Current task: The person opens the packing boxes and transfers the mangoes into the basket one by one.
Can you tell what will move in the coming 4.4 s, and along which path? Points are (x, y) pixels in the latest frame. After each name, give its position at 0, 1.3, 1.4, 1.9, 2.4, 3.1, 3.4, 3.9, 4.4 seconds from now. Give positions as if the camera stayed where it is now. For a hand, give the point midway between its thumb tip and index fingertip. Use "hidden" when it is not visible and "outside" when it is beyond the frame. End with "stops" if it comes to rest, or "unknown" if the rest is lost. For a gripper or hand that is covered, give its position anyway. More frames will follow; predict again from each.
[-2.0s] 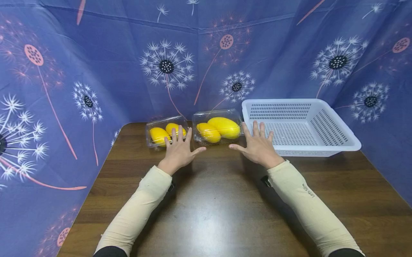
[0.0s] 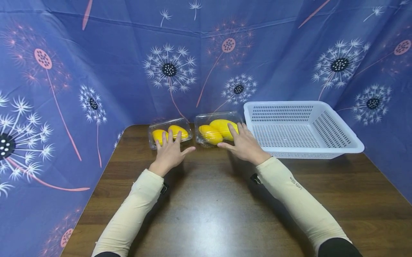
left hand: (190, 140) (167, 134) (165, 133) unknown
right hand: (228, 133) (201, 131) (198, 131) (189, 132) (184, 131) (180, 133) stops

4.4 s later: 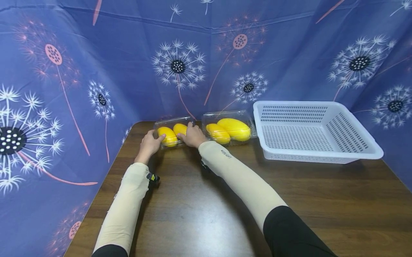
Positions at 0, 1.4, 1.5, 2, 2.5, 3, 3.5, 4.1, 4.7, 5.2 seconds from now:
clear plastic clamshell box with two small mangoes: (176, 133) (173, 132) (174, 132) (174, 131) (176, 132) (182, 134) (188, 139) (196, 144) (205, 152) (211, 157)
left hand: (160, 132) (158, 131) (158, 131) (157, 131) (159, 131) (164, 134) (171, 139) (178, 145) (186, 153) (193, 158)
right hand: (187, 128) (190, 127) (191, 127) (193, 126) (198, 127) (205, 130) (212, 136) (220, 142) (229, 151) (236, 158)

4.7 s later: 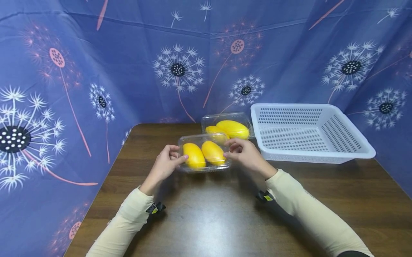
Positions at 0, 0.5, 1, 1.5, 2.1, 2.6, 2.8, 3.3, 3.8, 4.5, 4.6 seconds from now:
clear plastic clamshell box with two small mangoes: (204, 153) (210, 158) (213, 161) (213, 163) stops
left hand: (186, 154) (192, 159) (196, 162) (198, 163) (198, 165) (198, 166) (198, 166) (198, 166) (195, 168) (196, 178) (197, 179)
right hand: (228, 151) (234, 158) (237, 162) (238, 165) (237, 169) (236, 170) (237, 170) (237, 171) (239, 172) (241, 182) (240, 182)

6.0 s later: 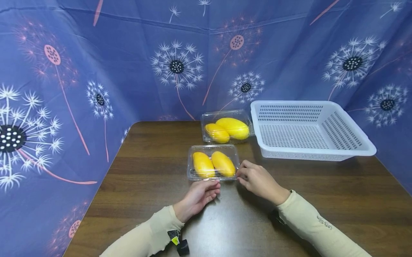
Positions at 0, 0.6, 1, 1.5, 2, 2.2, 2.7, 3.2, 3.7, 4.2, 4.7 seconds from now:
left hand: (223, 183) (230, 181) (234, 181) (237, 181) (238, 181) (238, 182) (241, 182) (240, 180) (239, 181) (235, 181) (231, 180)

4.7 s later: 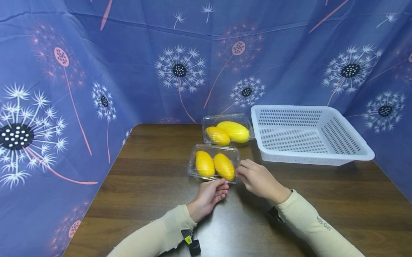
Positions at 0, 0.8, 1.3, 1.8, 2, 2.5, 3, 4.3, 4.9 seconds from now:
left hand: (231, 182) (223, 181) (216, 179) stops
right hand: (241, 177) (242, 177) (243, 176) (245, 177) (245, 178) (242, 179) (228, 179) (215, 172) (216, 168)

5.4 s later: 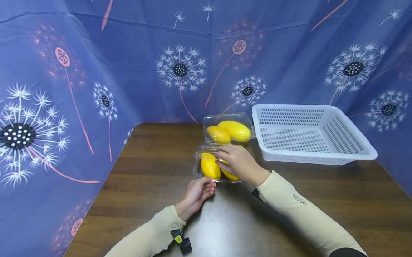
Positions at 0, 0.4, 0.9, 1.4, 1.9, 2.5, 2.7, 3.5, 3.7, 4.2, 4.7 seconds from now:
clear plastic clamshell box with two small mangoes: (219, 164) (219, 165) (221, 164) (220, 164) (220, 165) (220, 165) (220, 165) (222, 168) stops
left hand: (217, 181) (218, 182) (219, 181) (216, 181) (211, 180) (204, 177) (203, 176) (202, 169) stops
right hand: (220, 160) (228, 159) (233, 157) (234, 155) (233, 154) (233, 155) (233, 154) (234, 155) (234, 155) (235, 153) (237, 146)

